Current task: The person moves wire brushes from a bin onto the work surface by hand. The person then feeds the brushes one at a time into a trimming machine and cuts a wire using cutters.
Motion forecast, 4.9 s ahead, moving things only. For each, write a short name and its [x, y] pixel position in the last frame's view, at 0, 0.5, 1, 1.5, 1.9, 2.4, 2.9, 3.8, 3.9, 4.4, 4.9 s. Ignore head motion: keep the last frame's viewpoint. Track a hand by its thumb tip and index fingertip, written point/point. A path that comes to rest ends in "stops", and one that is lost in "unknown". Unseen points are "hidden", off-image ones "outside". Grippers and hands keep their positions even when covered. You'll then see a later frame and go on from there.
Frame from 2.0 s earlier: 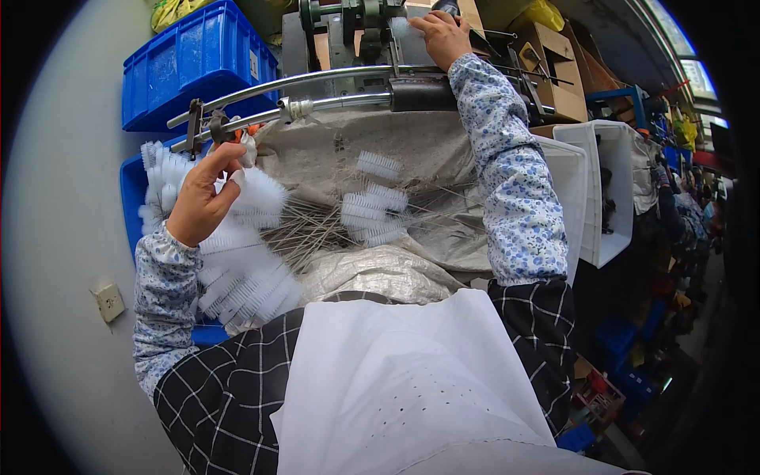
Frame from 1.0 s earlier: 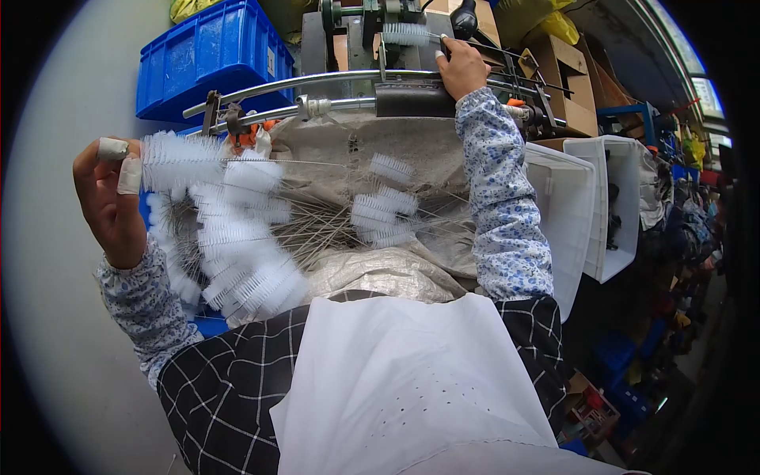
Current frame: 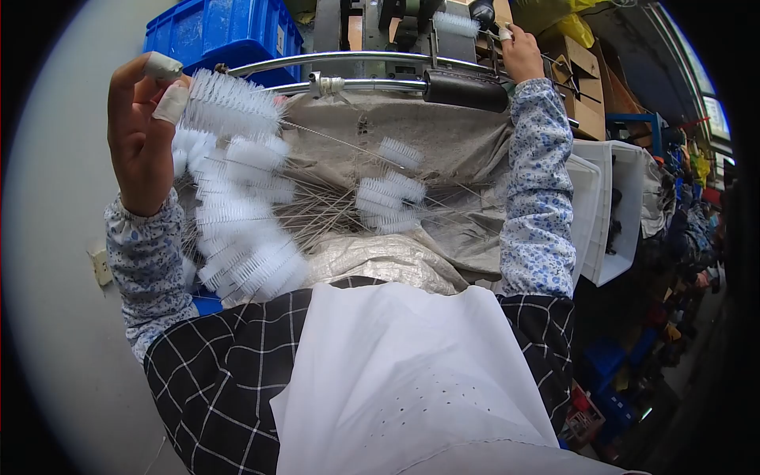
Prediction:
white bristle wire brush: [456, 25] [463, 27] [386, 166] [386, 166] [386, 166] [386, 166] [386, 166] [386, 166] [386, 166] [386, 166] hidden
white bristle wire brush: [233, 107] [309, 113] [387, 125] [468, 17] [451, 26] [447, 22] [450, 23] [408, 17] [431, 20] [457, 26] [405, 176]
white bristle wire brush: hidden hidden hidden [260, 150] [235, 124] [220, 116] [235, 111] [217, 109] [215, 111] [258, 97] [385, 128]
sliding machine carriage with black grip: [465, 90] [465, 90] [465, 90] [465, 90] [465, 90] [465, 90] [458, 89] [413, 84] [438, 86] [464, 91] [464, 91]
left hand: [173, 96]/[160, 56] [246, 87]/[256, 37] [347, 116]/[352, 69] [245, 133]/[238, 128] [208, 106]/[205, 101] [173, 102]/[178, 93] [184, 94]/[189, 82] [167, 96]/[171, 83] [165, 97]/[169, 82] [209, 73]/[218, 56] [355, 119]/[345, 110]
right hand: [498, 34]/[504, 26] [517, 48]/[512, 37] [432, 144]/[403, 120] [477, 33]/[474, 23] [469, 38]/[463, 27] [466, 33]/[458, 17] [480, 46]/[488, 31] [444, 40]/[450, 24] [463, 44]/[469, 29] [507, 42]/[504, 31] [412, 130]/[395, 118]

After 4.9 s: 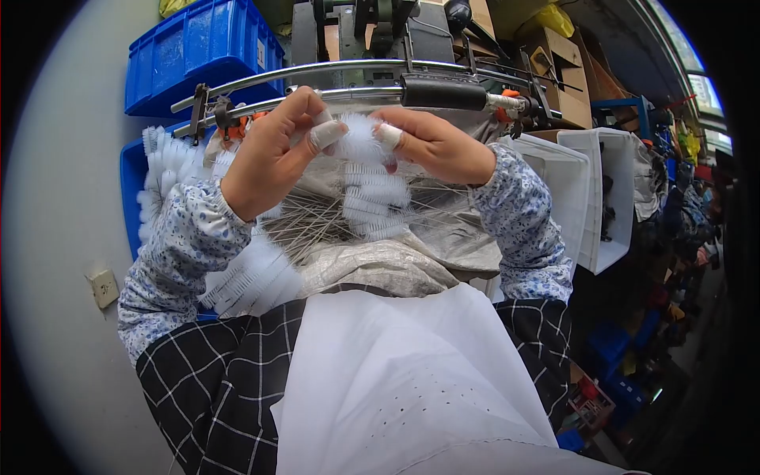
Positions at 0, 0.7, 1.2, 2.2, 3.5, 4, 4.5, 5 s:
white bristle wire brush: [360, 138] [421, 28] [428, 27] [364, 22] [449, 21] [390, 223] stops
white bristle wire brush: hidden [217, 150] [203, 138] [206, 122] [269, 115] [365, 100] [422, 27] [418, 25]
white bristle wire brush: hidden hidden hidden hidden hidden hidden [229, 187] [191, 131]
sliding machine carriage with black grip: [443, 94] [443, 94] [441, 92] [369, 90] [442, 92] stops
left hand: [328, 132]/[318, 123] [188, 142]/[190, 138] [157, 137]/[160, 117] [154, 123]/[158, 102] [214, 96]/[226, 82] [267, 145]/[266, 130] [208, 178]/[203, 175] [150, 125]/[155, 113]
right hand: [387, 137]/[370, 126] [440, 36]/[431, 23] [459, 44]/[467, 23] [402, 41]/[404, 26] [508, 49]/[503, 40] [392, 103]/[378, 91] [440, 38]/[434, 26] [439, 34]/[425, 19]

